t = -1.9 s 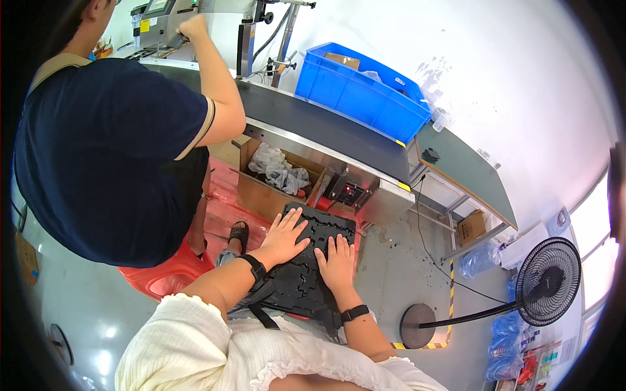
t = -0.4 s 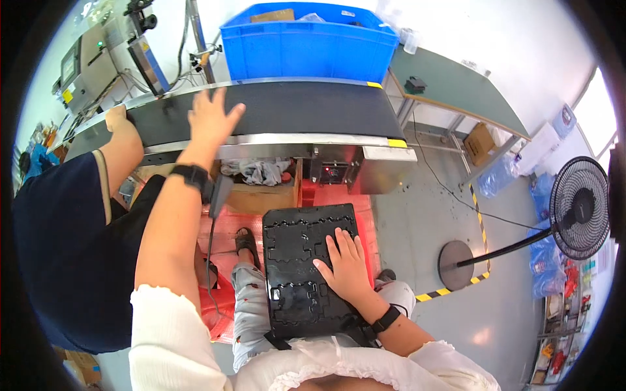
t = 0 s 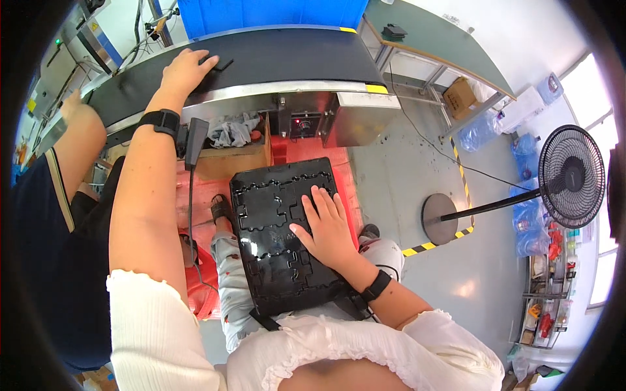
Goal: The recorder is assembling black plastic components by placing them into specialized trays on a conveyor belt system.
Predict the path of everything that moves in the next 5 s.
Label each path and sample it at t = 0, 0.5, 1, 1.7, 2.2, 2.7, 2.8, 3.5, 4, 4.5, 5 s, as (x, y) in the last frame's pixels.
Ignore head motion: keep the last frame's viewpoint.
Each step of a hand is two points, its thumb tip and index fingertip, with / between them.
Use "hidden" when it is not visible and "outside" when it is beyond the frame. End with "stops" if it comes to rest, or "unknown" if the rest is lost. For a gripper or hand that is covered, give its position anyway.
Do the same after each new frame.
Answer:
small flat black plastic part: (213, 66) (260, 68) hidden hidden hidden hidden hidden (261, 198) stops
small flat black plastic part: hidden (143, 75) (143, 75) (143, 75) (143, 75) (241, 36) (243, 37) (311, 192) stops
small flat black plastic part: hidden hidden hidden (158, 66) (158, 66) (158, 66) (158, 66) (158, 66) (158, 66) (301, 48) (278, 269)
left hand: (218, 59)/(205, 53) (272, 82)/(253, 64) (268, 227)/(269, 194) (276, 225)/(274, 203) (282, 229)/(278, 206) (280, 228)/(278, 205) (279, 226)/(277, 203) (303, 231)/(307, 202) (321, 240)/(327, 212) (292, 223)/(296, 198) (245, 224)/(239, 201)
right hand: (295, 226)/(309, 197) (293, 228)/(307, 198) (293, 228)/(306, 198) (305, 222)/(311, 194) (235, 43)/(233, 25) (269, 33)/(273, 23) (271, 35)/(277, 25) (311, 165)/(311, 140) (289, 31)/(287, 5) (312, 50)/(314, 38) (281, 271)/(270, 257)

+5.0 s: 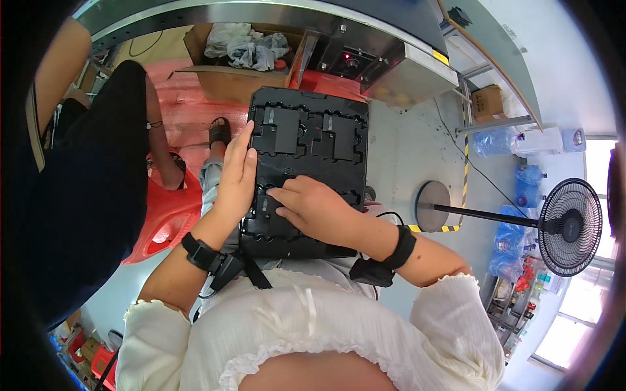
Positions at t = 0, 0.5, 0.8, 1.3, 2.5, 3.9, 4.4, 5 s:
black molded plastic tray: hidden hidden hidden (78, 32) (78, 32) (272, 121) (314, 189) (314, 178)
small flat black plastic part: hidden hidden hidden outside (332, 5) (318, 200) hidden hidden
left hand: (252, 152)/(251, 125) (259, 157)/(249, 125) (297, 179)/(302, 141) (304, 184)/(306, 150) (204, 59)/(209, 51) (181, 143)/(197, 127) (224, 172)/(219, 150) (238, 180)/(231, 179)
right hand: (281, 215)/(272, 196) (296, 190)/(301, 171) (322, 107)/(331, 88) (312, 118)/(321, 97) (348, 2)/outside (319, 234)/(324, 214) (353, 180)/(355, 177) (347, 164)/(342, 169)

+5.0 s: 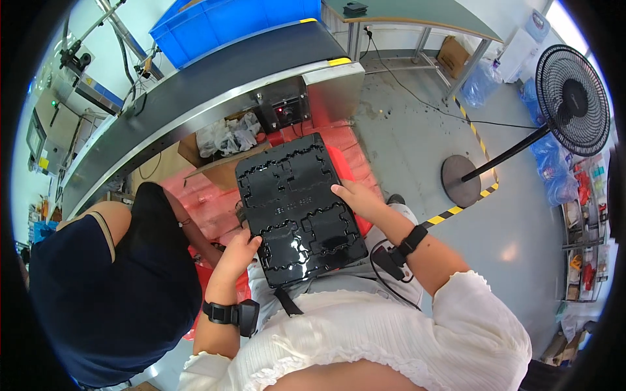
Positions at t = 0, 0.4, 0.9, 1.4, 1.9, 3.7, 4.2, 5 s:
small flat black plastic part: (139, 104) (139, 104) (139, 104) (202, 64) (198, 109) (261, 173) stops
left hand: (258, 238)/(255, 240) (263, 239)/(258, 228) (271, 247)/(259, 243) (269, 248)/(257, 239) (266, 245)/(256, 241) (266, 175)/(249, 157) (266, 159)/(248, 146) (266, 160)/(250, 146)
right hand: (332, 187)/(338, 193) (342, 194)/(353, 196) (227, 48)/(228, 32) (237, 57)/(240, 44) (233, 102)/(237, 95) (320, 244)/(302, 219) (317, 222)/(299, 202) (335, 183)/(319, 167)

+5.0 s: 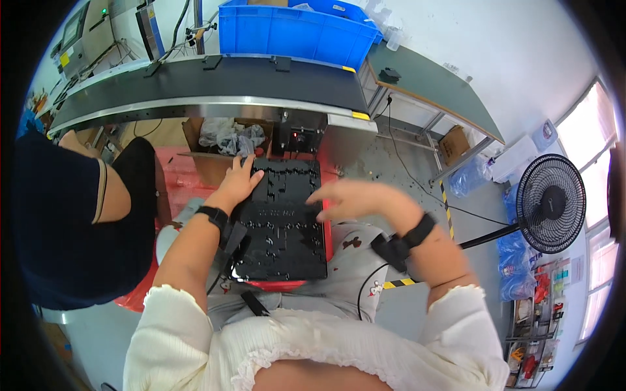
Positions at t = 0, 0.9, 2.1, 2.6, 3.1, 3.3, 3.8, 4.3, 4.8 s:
black molded plastic tray: hidden (176, 74) (176, 74) (176, 74) (176, 74) (251, 92) (303, 212) (283, 217) (279, 214)
small flat black plastic part: (282, 64) (351, 72) (302, 183) (302, 183) (302, 183) (302, 183) hidden hidden hidden
small flat black plastic part: (211, 62) (279, 65) hidden hidden (256, 239) (256, 239) hidden hidden hidden
small flat black plastic part: (153, 68) (153, 68) (153, 68) (332, 64) (304, 242) (300, 235) hidden hidden hidden
left hand: (261, 173)/(253, 154) (279, 74)/(284, 57) (264, 272)/(266, 242) (259, 272)/(269, 248) (231, 115)/(232, 125) (233, 98)/(238, 104) (226, 202)/(222, 207) (234, 211)/(227, 219) (235, 211)/(232, 219)
right hand: (321, 216)/(311, 197) (346, 77)/(349, 68) (311, 79)/(309, 69) (331, 76)/(333, 65) (305, 245)/(304, 227) (297, 266)/(294, 243) (340, 205)/(330, 208) (307, 204)/(313, 206) (304, 204)/(307, 208)

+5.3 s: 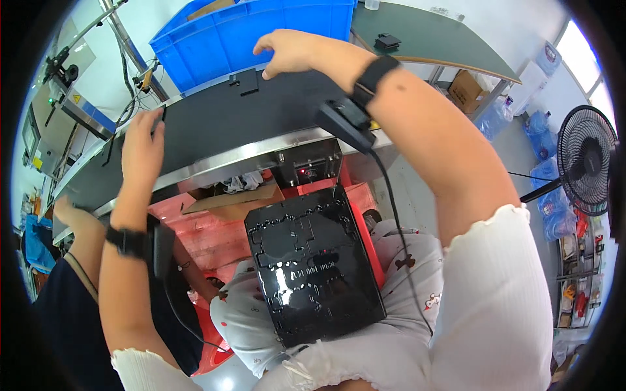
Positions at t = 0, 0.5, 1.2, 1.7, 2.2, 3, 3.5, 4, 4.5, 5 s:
black molded plastic tray: hidden hidden hidden (91, 221) (91, 221) (91, 221) (91, 221) (91, 221) (306, 252) (313, 268)
small flat black plastic part: (246, 82) (301, 78) (325, 214) (328, 225) (328, 225) (328, 225) (328, 225) hidden hidden hidden
small flat black plastic part: (158, 119) (188, 96) (278, 221) (280, 235) (277, 240) (277, 240) (277, 240) (277, 240) hidden hidden
small flat black plastic part: (107, 152) (107, 152) (107, 152) (107, 152) (107, 152) (340, 283) (339, 280) (343, 278) hidden hidden
small flat black plastic part: hidden hidden (123, 172) (123, 172) (169, 140) (214, 116) (306, 310) (298, 293) hidden hidden
left hand: (160, 127)/(157, 110) (183, 114)/(184, 91) (279, 238)/(276, 198) (282, 258)/(275, 228) (179, 140)/(174, 113) (222, 123)/(214, 97) (303, 325)/(301, 297) (289, 313)/(299, 295) (239, 269)/(242, 254) (263, 265)/(258, 260)
right hand: (260, 79)/(255, 55) (281, 60)/(280, 51) (327, 249)/(326, 227) (286, 149)/(291, 132) (247, 79)/(245, 61) (346, 288)/(339, 272) (364, 305)/(349, 297) (320, 226)/(289, 218) (302, 331)/(294, 320) (335, 270)/(321, 246)

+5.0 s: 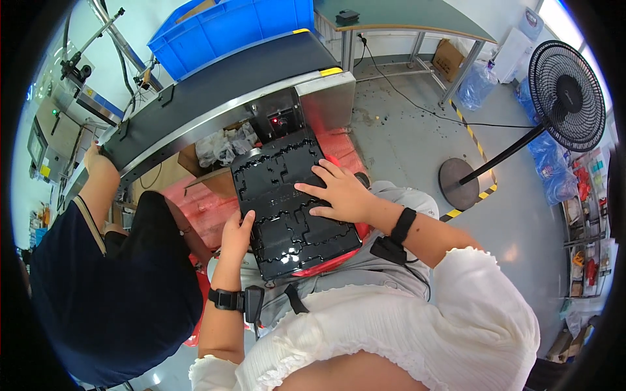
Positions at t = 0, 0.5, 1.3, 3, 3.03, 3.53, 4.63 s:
small flat black plastic part: (166, 95) (166, 95) (255, 56) (306, 161) stops
small flat black plastic part: hidden (242, 51) (242, 51) (242, 51) (242, 51) (284, 41) (326, 213)
small flat black plastic part: hidden hidden (173, 83) (173, 83) (173, 83) (207, 73) (281, 231)
left hand: (252, 213)/(249, 211) (257, 224)/(257, 220) (188, 90)/(182, 65) (226, 135)/(221, 115) (213, 112)/(209, 95) (216, 77)/(210, 63) (288, 254)/(286, 230)
right hand: (315, 210)/(299, 186) (325, 220)/(314, 195) (260, 57)/(250, 38) (262, 68)/(251, 55) (256, 51)/(244, 36) (284, 39)/(279, 28) (350, 231)/(321, 226)

